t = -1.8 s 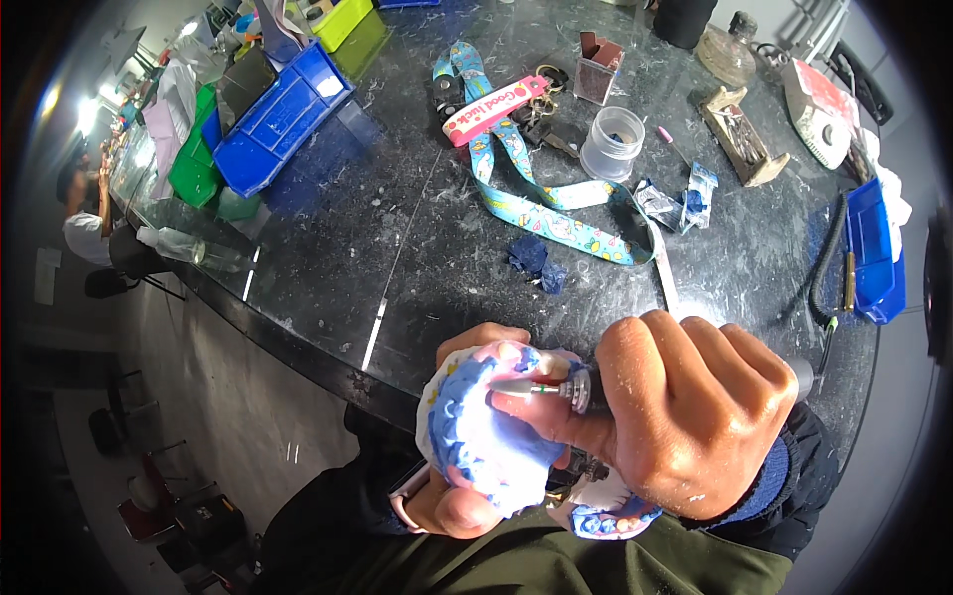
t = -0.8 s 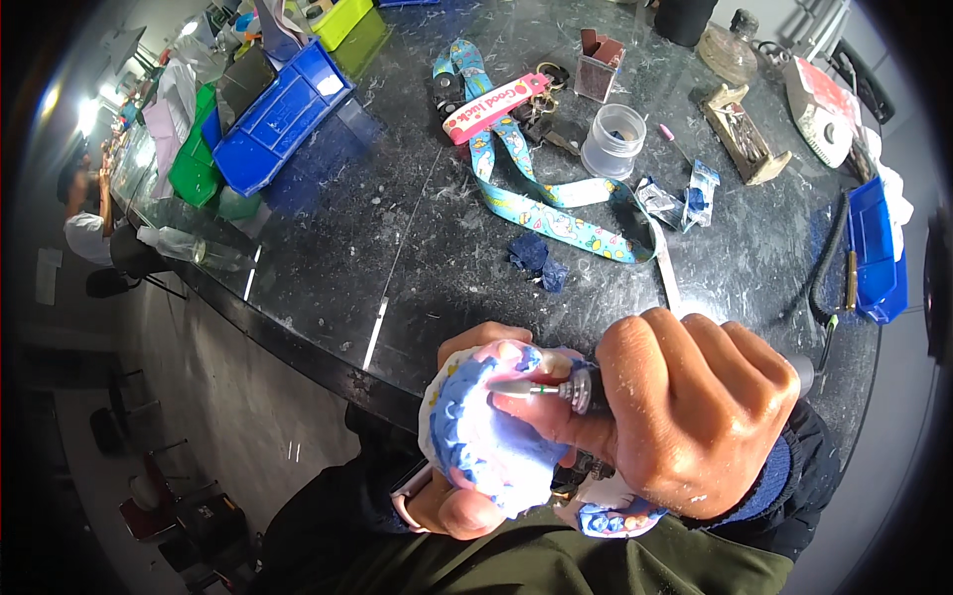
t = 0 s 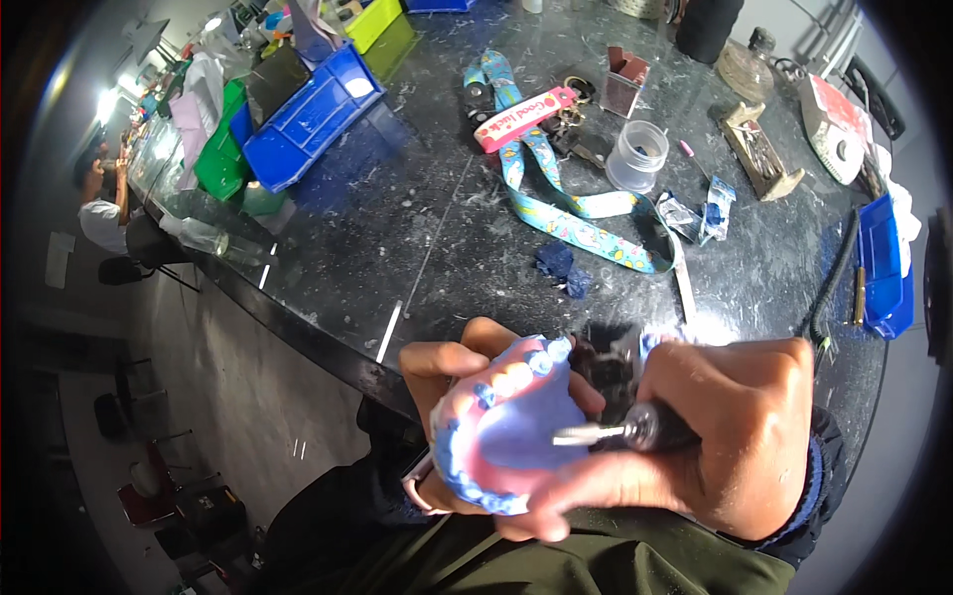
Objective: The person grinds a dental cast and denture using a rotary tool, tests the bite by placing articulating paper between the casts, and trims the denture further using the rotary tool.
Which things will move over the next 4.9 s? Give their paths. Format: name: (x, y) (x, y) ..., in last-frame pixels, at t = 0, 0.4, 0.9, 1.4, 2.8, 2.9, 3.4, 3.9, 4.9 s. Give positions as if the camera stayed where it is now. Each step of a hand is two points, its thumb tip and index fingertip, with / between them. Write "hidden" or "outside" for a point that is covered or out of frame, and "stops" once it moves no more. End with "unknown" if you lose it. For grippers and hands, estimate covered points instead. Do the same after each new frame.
dental casts with dentures on hinged articulator: (521, 421) (513, 439) (512, 442) (513, 443) (511, 451) stops
rotary grinding handpiece: (677, 422) (626, 431) (638, 424) (643, 421) (644, 429) (644, 425) stops
left hand: (543, 520)/(416, 346) (533, 465)/(445, 412) (512, 419)/(430, 420) (506, 407)/(434, 419) (523, 469)/(435, 438) (518, 442)/(438, 431) (511, 454)/(435, 435) (515, 479)/(435, 437) (502, 416)/(428, 422)
right hand: (525, 501)/(653, 424) (544, 545)/(589, 411) (518, 544)/(600, 417) (516, 544)/(605, 420) (512, 546)/(619, 444) stops

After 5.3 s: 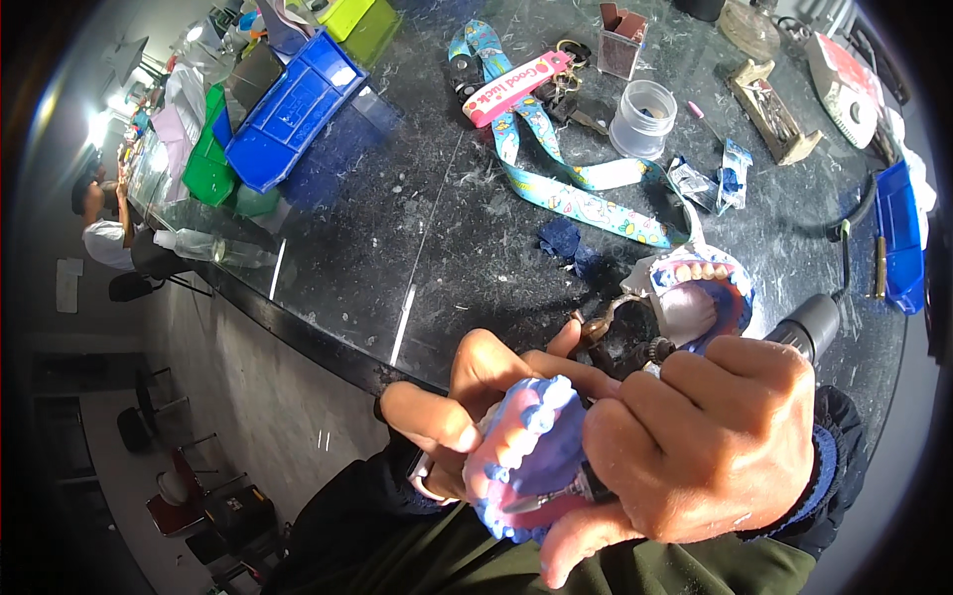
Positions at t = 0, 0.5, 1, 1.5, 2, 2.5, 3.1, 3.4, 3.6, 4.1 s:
dental casts with dentures on hinged articulator: (541, 446) (550, 446) (541, 439) (545, 445) (547, 437) (533, 435) (542, 416) (552, 380) (562, 338) (568, 331)
rotary grinding handpiece: (685, 419) (692, 424) (679, 413) (682, 414) (684, 407) (710, 398) (700, 358) (704, 374) (726, 358) (737, 356)
left hand: (539, 402)/(463, 428) (566, 442)/(474, 424) (554, 463)/(463, 409) (546, 428)/(465, 410) (555, 443)/(464, 420) (570, 487)/(460, 406) (477, 462)/(535, 278) (518, 421)/(552, 255) (558, 375)/(536, 220) (573, 348)/(547, 216)
right hand: (539, 543)/(655, 435) (540, 541)/(656, 436) (532, 543)/(657, 442) (541, 539)/(670, 450) (534, 533)/(665, 442) (565, 502)/(708, 397) (575, 398)/(600, 338) (598, 362)/(637, 340) (613, 342)/(658, 322) (607, 364)/(647, 298)

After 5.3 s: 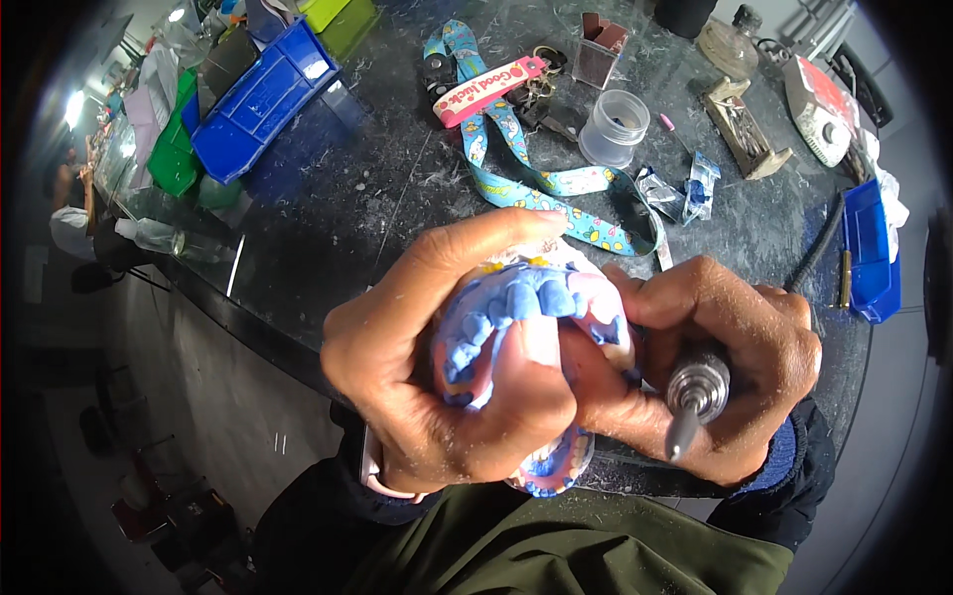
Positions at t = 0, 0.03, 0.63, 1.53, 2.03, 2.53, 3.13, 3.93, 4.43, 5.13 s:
rotary grinding handpiece: (698, 381) (697, 383) (704, 374) (702, 348) (689, 353) (676, 357) (684, 364) (738, 256) (733, 255) (727, 329)
left hand: (555, 347)/(520, 206) (556, 347)/(522, 207) (531, 350)/(523, 202) (509, 398)/(499, 202) (535, 402)/(491, 193) (522, 348)/(498, 189) (533, 336)/(515, 205) (542, 338)/(521, 184) (511, 350)/(516, 198) (495, 363)/(495, 197)
right hand: (560, 365)/(628, 315) (558, 369)/(629, 317) (570, 368)/(631, 334) (578, 343)/(558, 215) (568, 342)/(546, 250) (583, 334)/(537, 230) (599, 332)/(549, 237) (655, 306)/(574, 235) (637, 330)/(555, 229) (595, 371)/(555, 246)

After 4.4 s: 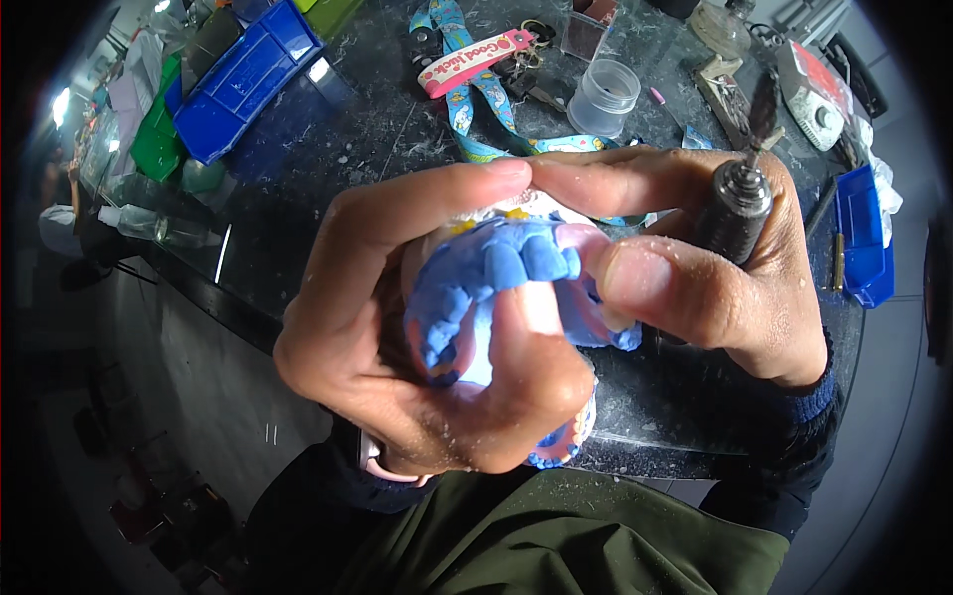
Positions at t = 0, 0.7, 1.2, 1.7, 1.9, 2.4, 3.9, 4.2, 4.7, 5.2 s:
dental casts with dentures on hinged articulator: (518, 280) (502, 278) (515, 275) (526, 268) (528, 274) (525, 291) (504, 306) (477, 278) (487, 258) (375, 255)
rotary grinding handpiece: (736, 208) (731, 289) (694, 349) (692, 307) (700, 312) (683, 326) (650, 301) (635, 266) (638, 225) (710, 262)
left hand: (500, 308)/(503, 150) (482, 321)/(480, 148) (517, 283)/(502, 164) (514, 299)/(491, 144) (506, 295)/(487, 148) (512, 363)/(471, 151) (432, 320)/(488, 164) (351, 221)/(430, 164) (364, 185)/(467, 148) (237, 202)/(344, 142)
right hand: (637, 286)/(545, 185) (590, 337)/(544, 202) (578, 277)/(561, 180) (572, 270)/(557, 154) (580, 273)/(553, 173) (575, 276)/(555, 177) (543, 287)/(545, 154) (542, 272)/(552, 163) (555, 227)/(564, 177) (619, 433)/(560, 292)

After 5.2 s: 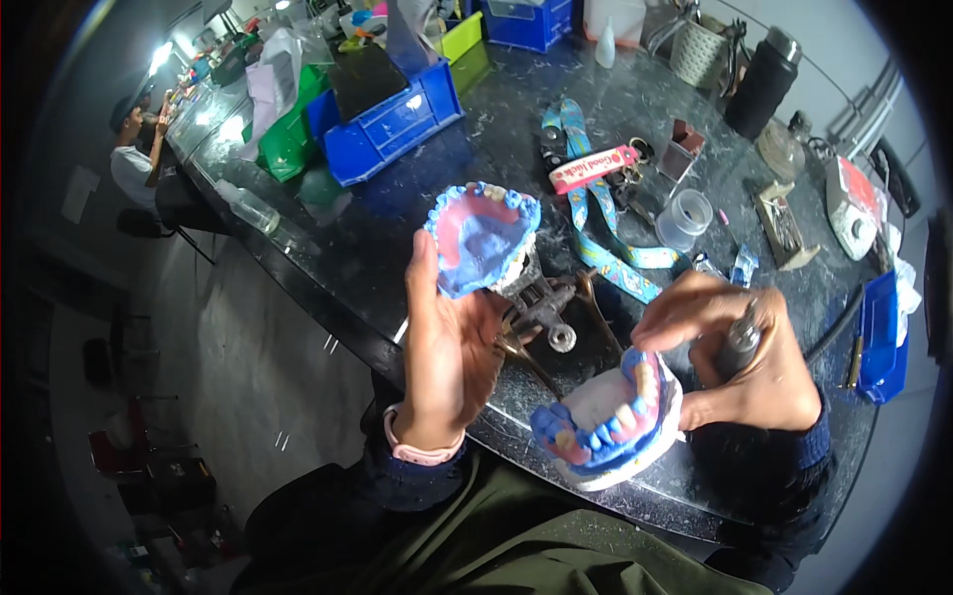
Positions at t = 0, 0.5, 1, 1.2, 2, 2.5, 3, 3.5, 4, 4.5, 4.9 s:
dental casts with dentures on hinged articulator: (529, 305) (560, 348) (578, 353) (596, 354) (600, 391) (600, 388) (612, 387) (605, 416) (611, 440) (605, 430) (599, 434)
rotary grinding handpiece: (740, 342) hidden hidden hidden (715, 422) (720, 419) (703, 447) (753, 411) (726, 451) stops
left hand: (406, 230)/(498, 210) (346, 416)/(415, 211) (524, 487)/(421, 268) (485, 504)/(477, 310) (567, 508)/(588, 281) (567, 493)/(572, 266) (607, 516)/(603, 265) (612, 457)/(590, 269) (599, 489)/(611, 286) (592, 473)/(619, 309) (582, 475)/(609, 323)
right hand: (669, 450)/(647, 352) (744, 401)/(728, 298) (813, 300)/(742, 240) (833, 274)/(764, 245) (607, 476)/(660, 282) (603, 476)/(663, 301) (596, 466)/(691, 318) (618, 504)/(662, 305) (615, 498)/(638, 337) (616, 491)/(642, 334) (615, 499)/(638, 338)

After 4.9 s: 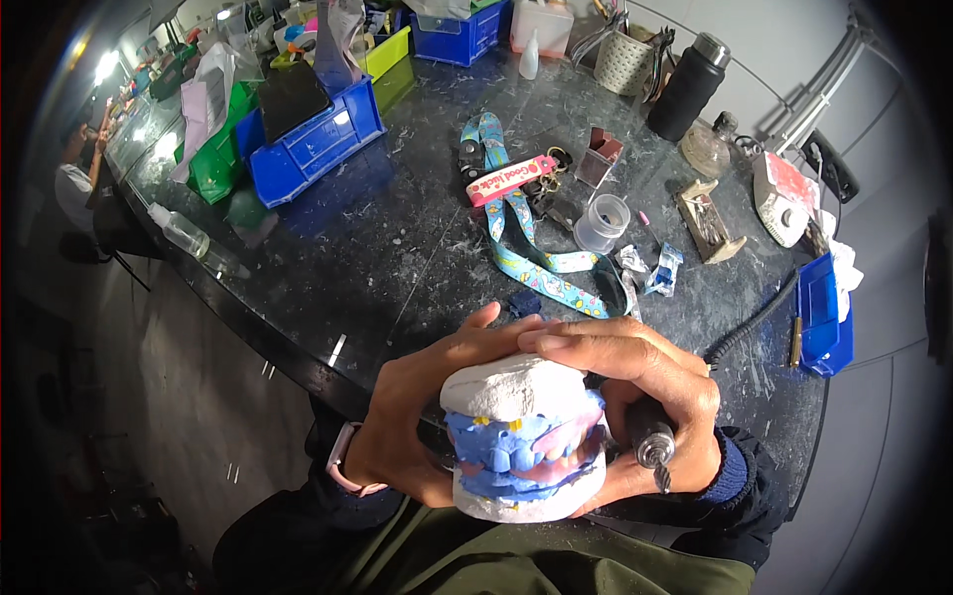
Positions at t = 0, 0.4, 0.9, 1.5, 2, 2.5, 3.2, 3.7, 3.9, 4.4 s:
dental casts with dentures on hinged articulator: (524, 439) (512, 438) (522, 422) (527, 414) (535, 398) (647, 343) (686, 342) (765, 266) (930, 304) hidden
rotary grinding handpiece: (651, 437) (645, 434) (647, 420) (652, 426) (653, 415) (745, 386) (858, 327) (889, 355) (888, 350) (885, 341)
left hand: (518, 479)/(521, 334) (492, 479)/(503, 339) (530, 471)/(516, 310) (556, 459)/(518, 316) (546, 456)/(524, 323) (609, 327)/(667, 272) (434, 262)/(575, 275) (242, 15)/(710, 82) unknown
right hand: (551, 498)/(548, 346) (552, 498)/(542, 343) (543, 507)/(542, 324) (546, 511)/(553, 314) (561, 513)/(565, 304) (807, 259)/(664, 198) (867, 216)/(732, 146) (904, 319)/(808, 203) (885, 312)/(799, 214) (901, 292)/(836, 215)

